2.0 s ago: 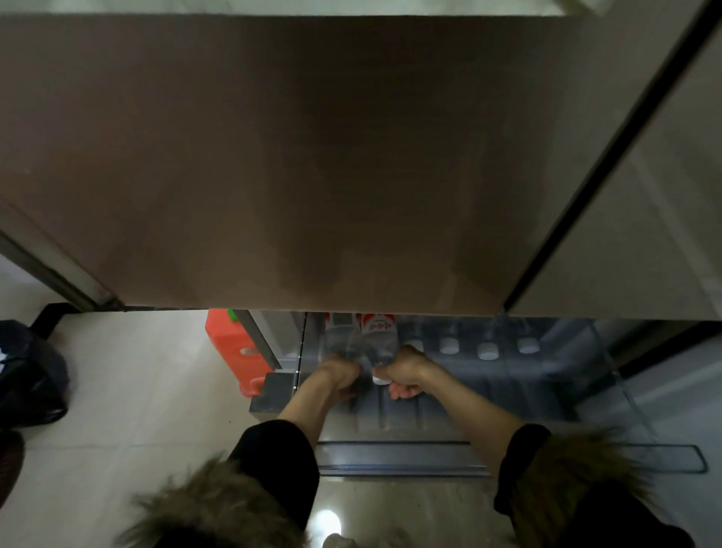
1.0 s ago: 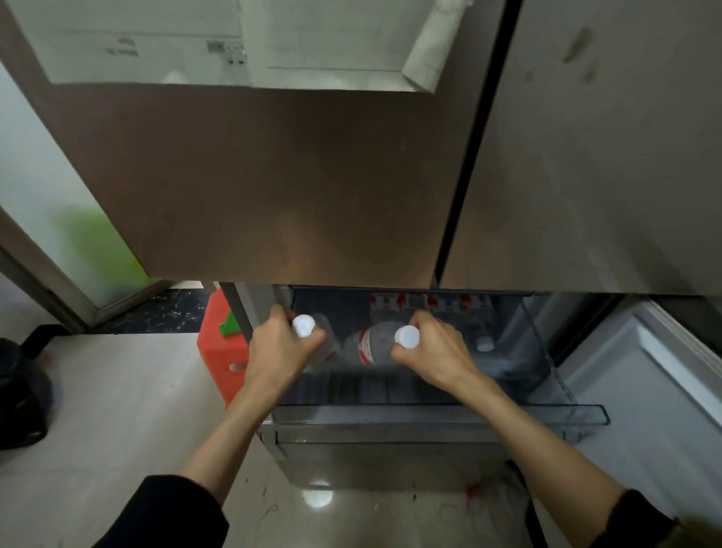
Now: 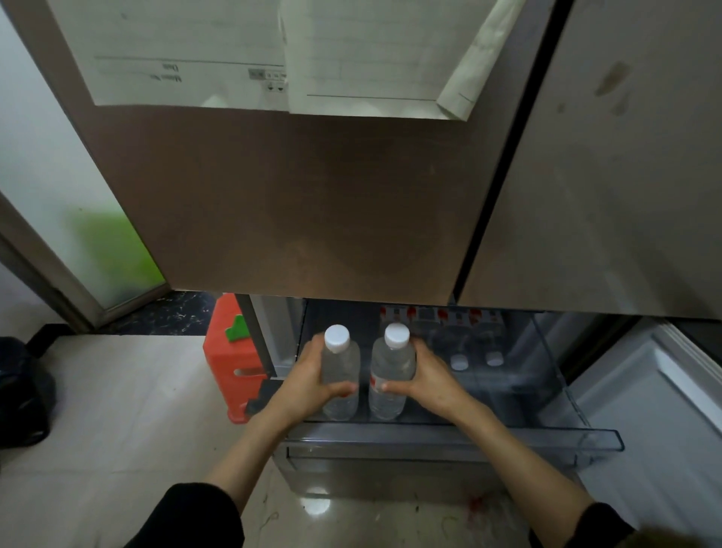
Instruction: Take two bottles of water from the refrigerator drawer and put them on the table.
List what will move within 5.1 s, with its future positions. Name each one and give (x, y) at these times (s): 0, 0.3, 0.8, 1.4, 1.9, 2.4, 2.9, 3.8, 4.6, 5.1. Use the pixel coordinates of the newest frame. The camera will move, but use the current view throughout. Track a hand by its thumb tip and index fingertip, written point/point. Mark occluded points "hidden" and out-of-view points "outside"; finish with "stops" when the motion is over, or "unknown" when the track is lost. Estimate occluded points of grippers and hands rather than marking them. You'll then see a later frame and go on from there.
clear water bottle with white cap and red label: (340, 375) (335, 374) (297, 368) hidden hidden hidden hidden hidden hidden hidden
clear water bottle with white cap and red label: (390, 374) (394, 375) (414, 336) outside hidden hidden hidden outside outside outside
left hand: (358, 386)/(338, 338) (352, 385)/(329, 336) (340, 388)/(281, 295) unknown
right hand: (377, 385)/(393, 339) (375, 389)/(396, 347) (399, 400)/(436, 315) outside unknown

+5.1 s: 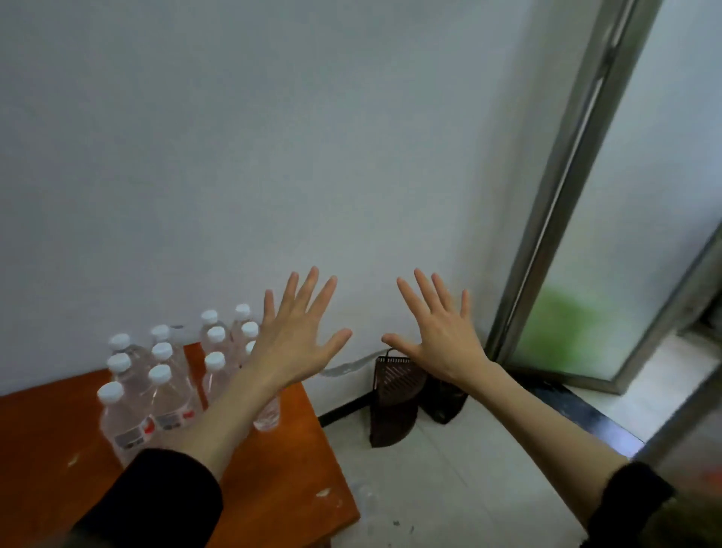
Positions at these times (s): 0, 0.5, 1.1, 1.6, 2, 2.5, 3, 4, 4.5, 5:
left hand: (351, 325)/(332, 271) outside/(657, 445) unknown
right hand: (382, 332)/(401, 272) outside unknown

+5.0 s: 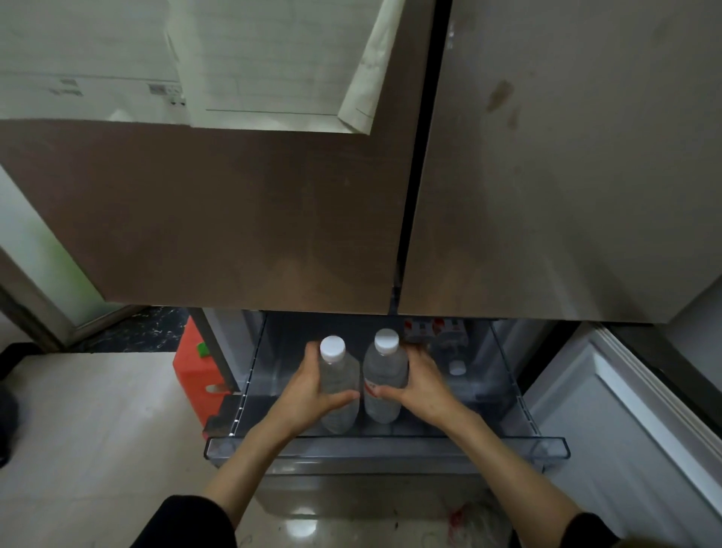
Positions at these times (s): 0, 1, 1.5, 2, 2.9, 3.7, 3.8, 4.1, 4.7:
clear water bottle with white cap and red label: (337, 386) (325, 384) (254, 401) outside hidden hidden hidden hidden hidden
clear water bottle with white cap and red label: (385, 379) (395, 380) (430, 418) outside hidden hidden hidden hidden hidden
left hand: (358, 394)/(331, 347) (341, 401)/(317, 340) (201, 343)/(192, 302) unknown
right hand: (366, 390)/(383, 351) (376, 394)/(402, 336) (448, 401)/(431, 322) outside unknown

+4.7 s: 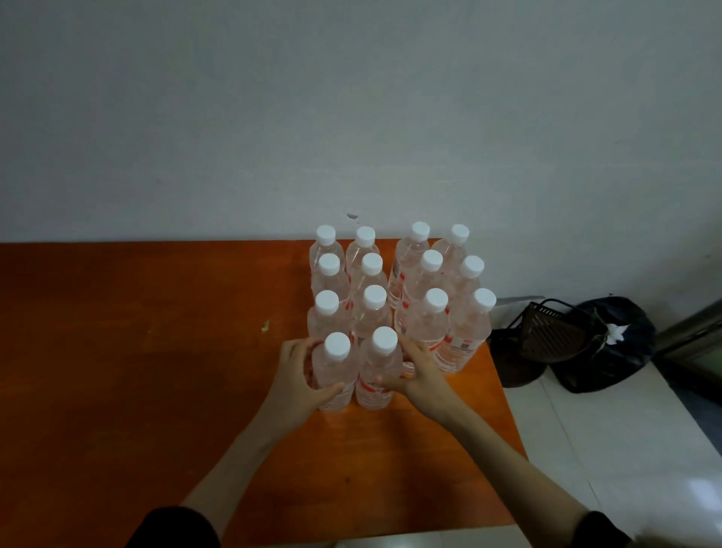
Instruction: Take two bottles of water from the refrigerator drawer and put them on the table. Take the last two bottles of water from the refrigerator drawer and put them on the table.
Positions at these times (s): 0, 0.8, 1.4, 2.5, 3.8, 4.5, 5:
left hand: (347, 385)/(322, 334) (379, 401)/(342, 337) outside unknown
right hand: (373, 378)/(385, 328) (428, 414)/(435, 359) outside unknown

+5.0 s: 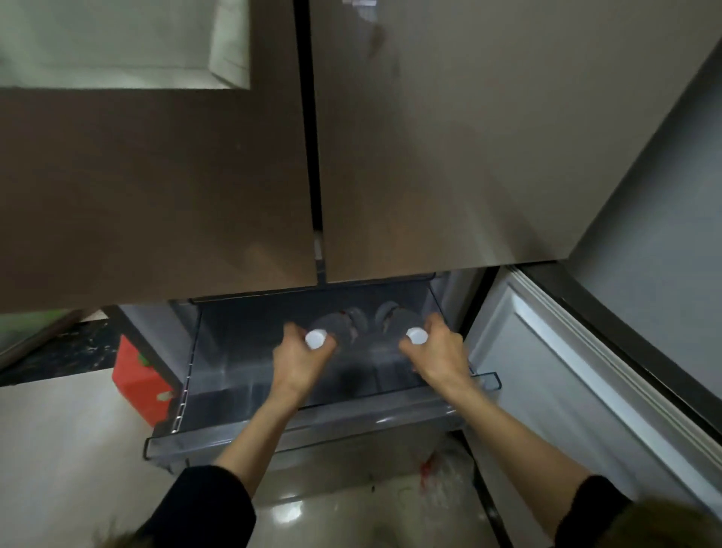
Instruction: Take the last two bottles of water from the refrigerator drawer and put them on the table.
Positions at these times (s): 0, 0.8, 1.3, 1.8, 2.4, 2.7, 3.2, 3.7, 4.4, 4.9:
clear water bottle with white cap and red label: (336, 329) (335, 366) (334, 363) (329, 355) (23, 511) hidden hidden hidden hidden hidden
clear water bottle with white cap and red label: (398, 323) (404, 360) (400, 352) (396, 343) (260, 419) outside hidden hidden hidden hidden
left hand: (332, 336)/(311, 338) (344, 331)/(321, 321) (356, 378)/(330, 332) (351, 366)/(318, 319) (37, 473)/outside unknown
right hand: (403, 338)/(420, 332) (401, 328)/(412, 316) (385, 367)/(396, 319) (383, 356)/(398, 305) (190, 449)/(211, 298) unknown

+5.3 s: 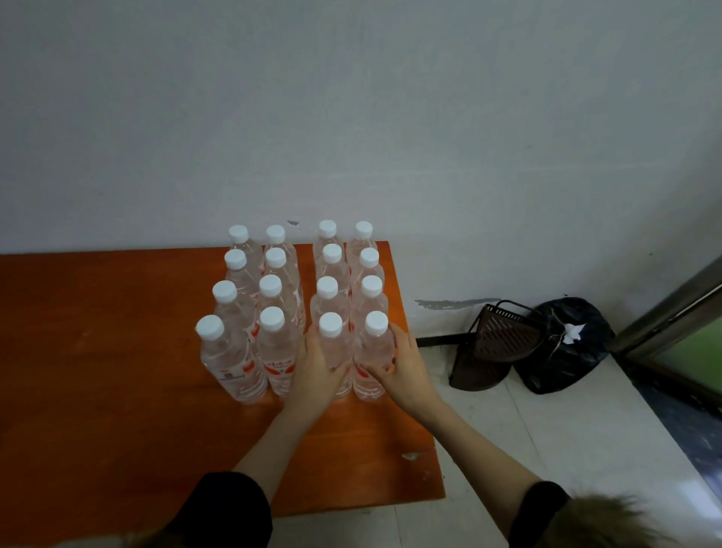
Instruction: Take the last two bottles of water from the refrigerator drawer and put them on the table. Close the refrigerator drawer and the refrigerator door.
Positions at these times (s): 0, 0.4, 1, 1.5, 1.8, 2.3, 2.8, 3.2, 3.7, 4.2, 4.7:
left hand: (357, 356)/(325, 315) (377, 420)/(355, 365) outside unknown
right hand: (356, 361)/(379, 319) (409, 417)/(431, 363) outside unknown

